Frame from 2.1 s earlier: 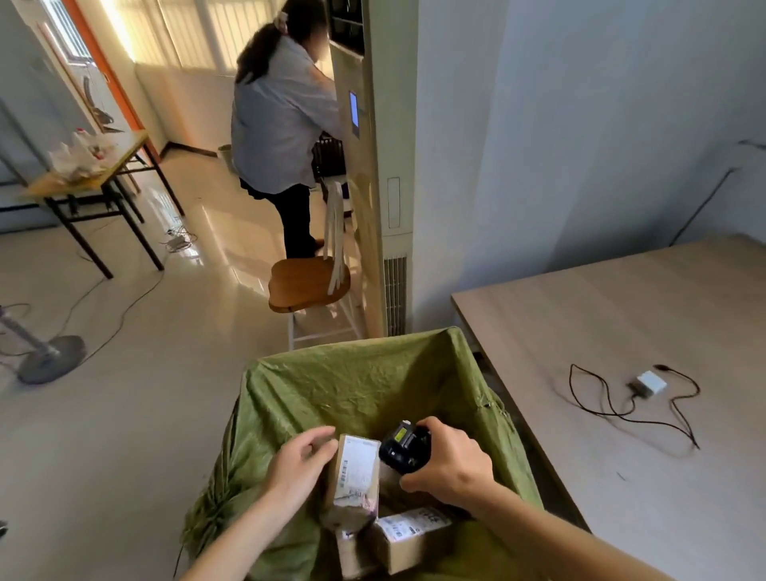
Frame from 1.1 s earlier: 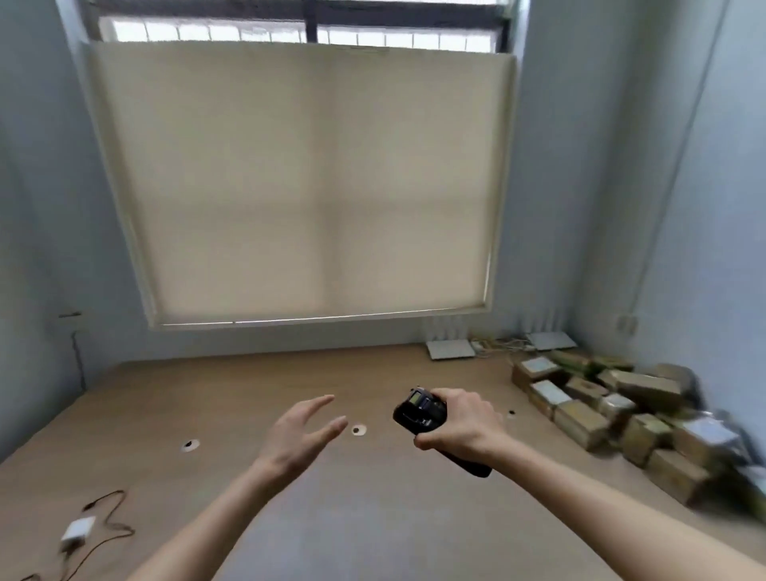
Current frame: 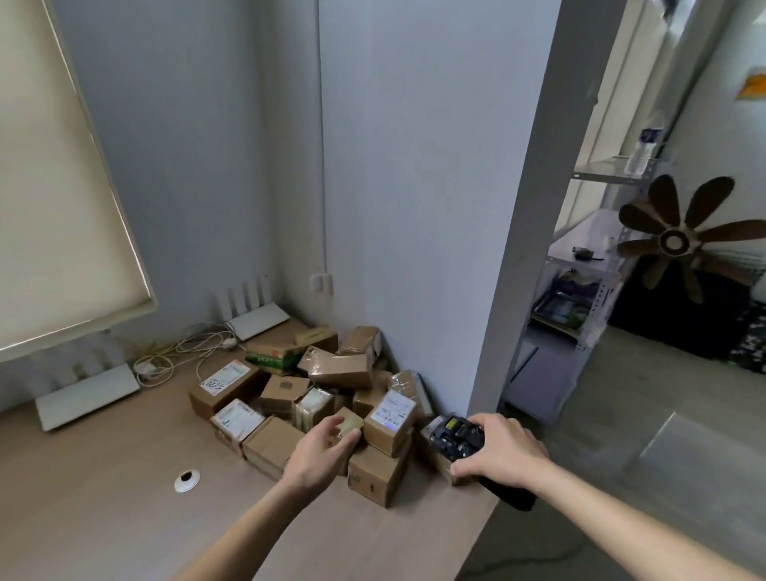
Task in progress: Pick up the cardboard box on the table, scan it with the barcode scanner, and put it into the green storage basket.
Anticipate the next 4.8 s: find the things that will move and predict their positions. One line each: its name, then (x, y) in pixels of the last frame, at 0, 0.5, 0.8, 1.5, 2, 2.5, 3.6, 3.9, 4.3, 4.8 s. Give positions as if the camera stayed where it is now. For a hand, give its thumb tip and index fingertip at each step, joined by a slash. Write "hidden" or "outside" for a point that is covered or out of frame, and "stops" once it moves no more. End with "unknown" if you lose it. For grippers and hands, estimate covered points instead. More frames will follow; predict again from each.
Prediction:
black handheld barcode scanner: (473, 455) (435, 412) (417, 401) (421, 391) (373, 412) (304, 442) hidden hidden hidden hidden
cardboard box with white and blue label: (390, 420) (390, 420) (387, 419) (381, 407) (288, 434) (180, 477) hidden hidden hidden hidden
left hand: (359, 430)/(344, 414) (376, 424)/(365, 422) (379, 425)/(367, 426) (376, 390)/(355, 390) (262, 423)/(253, 410) (126, 484)/(112, 463) unknown
right hand: (443, 471)/(455, 424) (420, 421)/(425, 396) (404, 411)/(406, 389) (403, 396)/(403, 378) (363, 442)/(340, 395) (310, 480)/(276, 427) unknown

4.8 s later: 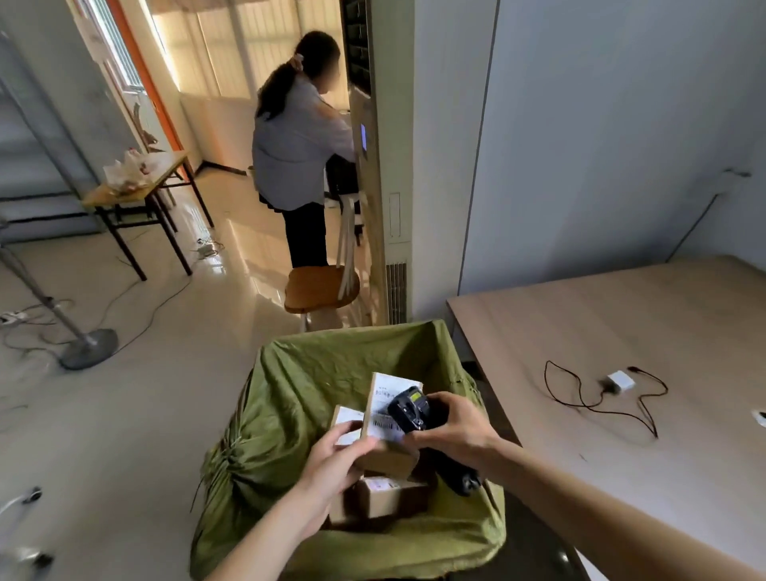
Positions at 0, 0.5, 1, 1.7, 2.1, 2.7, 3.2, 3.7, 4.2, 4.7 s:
black handheld barcode scanner: (431, 436) (462, 427) (631, 525) hidden hidden hidden hidden hidden hidden hidden
cardboard box with white and blue label: (390, 422) (409, 455) stops
left hand: (375, 448)/(365, 432) (381, 422)/(376, 417) (500, 440)/(495, 397) unknown
right hand: (402, 444)/(418, 405) (432, 430)/(452, 400) (579, 529)/(615, 459) unknown

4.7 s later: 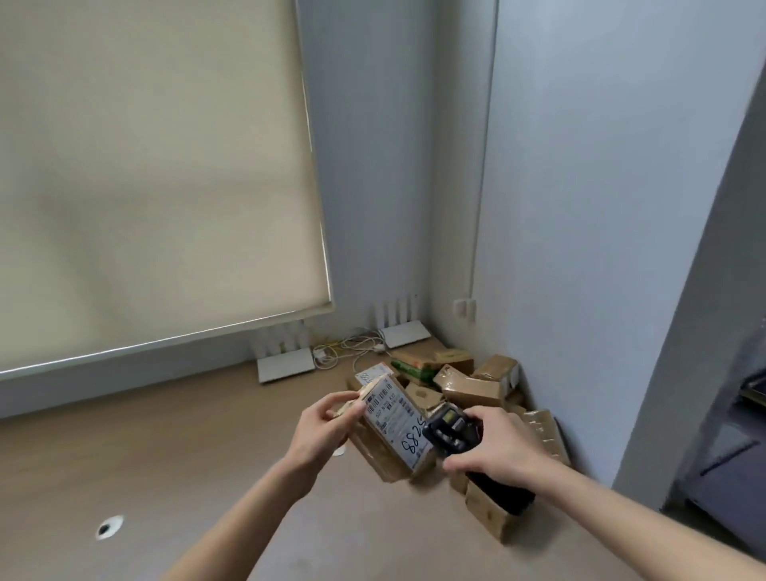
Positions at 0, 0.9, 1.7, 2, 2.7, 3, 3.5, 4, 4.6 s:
black handheld barcode scanner: (470, 453) (332, 462) outside hidden hidden hidden hidden hidden hidden
cardboard box with handwritten numbers on label: (390, 428) (221, 464) outside hidden hidden hidden hidden hidden hidden
left hand: (367, 406)/(365, 400) (178, 440)/(183, 431) outside unknown
right hand: (438, 469)/(450, 424) (299, 499)/(315, 448) outside unknown

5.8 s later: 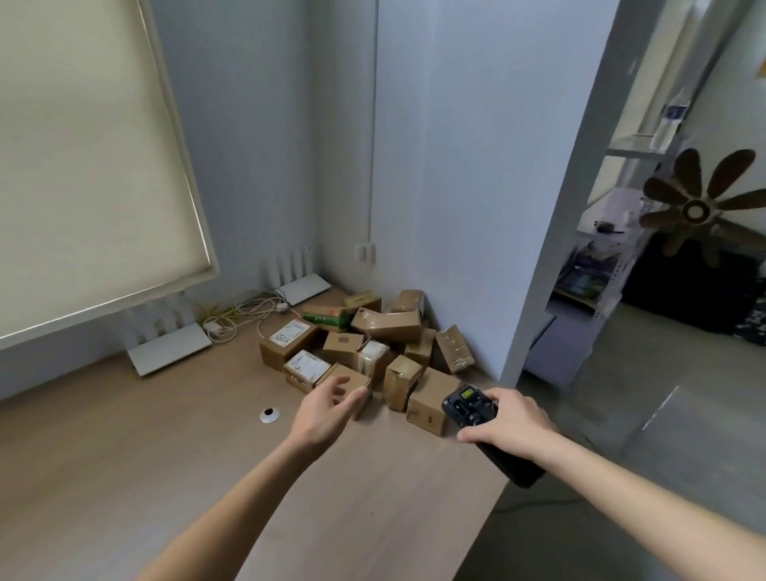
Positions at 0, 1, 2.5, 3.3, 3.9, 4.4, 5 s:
black handheld barcode scanner: (488, 431) (468, 365) (490, 392) (494, 357) (514, 353) (510, 366) (496, 349)
larger taped cardboard box with shipping label: (432, 400) (432, 400) (452, 414) (440, 365) (455, 345) (444, 356) (425, 371)
left hand: (365, 385)/(350, 376) (418, 382)/(403, 390) (419, 418)/(423, 411) (403, 363)/(398, 364) (449, 354)/(418, 336) (432, 359)/(399, 347) (421, 373)/(379, 349)
right hand: (449, 434)/(471, 399) (456, 371)/(456, 360) (473, 391)/(464, 371) (480, 352)/(460, 330) (514, 358)/(473, 329) (512, 389)/(466, 348) (502, 377)/(460, 336)

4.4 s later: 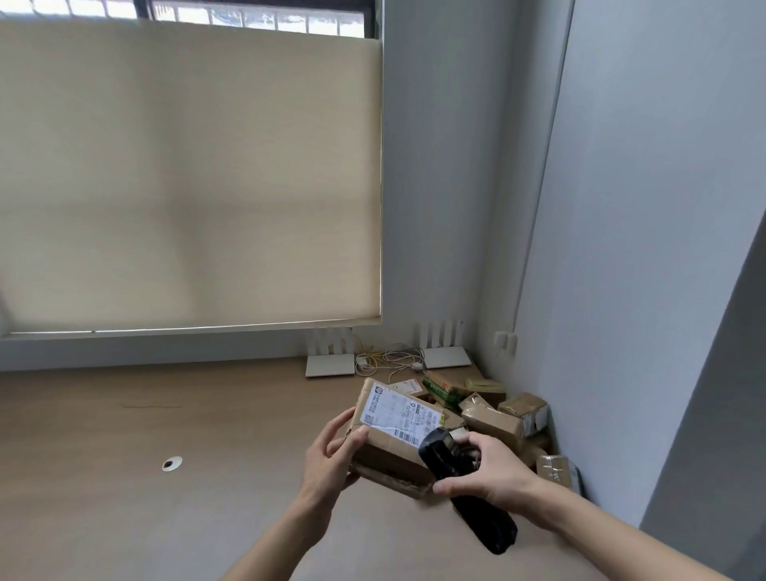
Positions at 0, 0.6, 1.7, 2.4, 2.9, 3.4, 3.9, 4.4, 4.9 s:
black handheld barcode scanner: (467, 489) (466, 465) (287, 496) outside hidden hidden hidden hidden outside
larger taped cardboard box with shipping label: (396, 437) (349, 431) (193, 480) hidden hidden hidden hidden hidden hidden
left hand: (371, 429)/(361, 409) (327, 424)/(325, 397) (162, 485)/(138, 460) unknown
right hand: (434, 501)/(445, 450) (446, 491)/(442, 435) (254, 517)/(264, 464) unknown

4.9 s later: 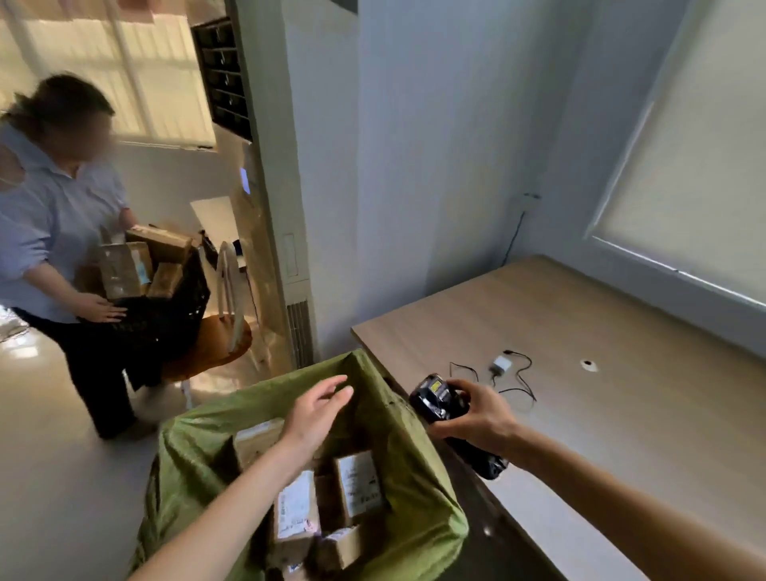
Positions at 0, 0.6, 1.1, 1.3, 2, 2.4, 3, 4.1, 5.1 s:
left hand: (350, 391)/(350, 379) outside unknown

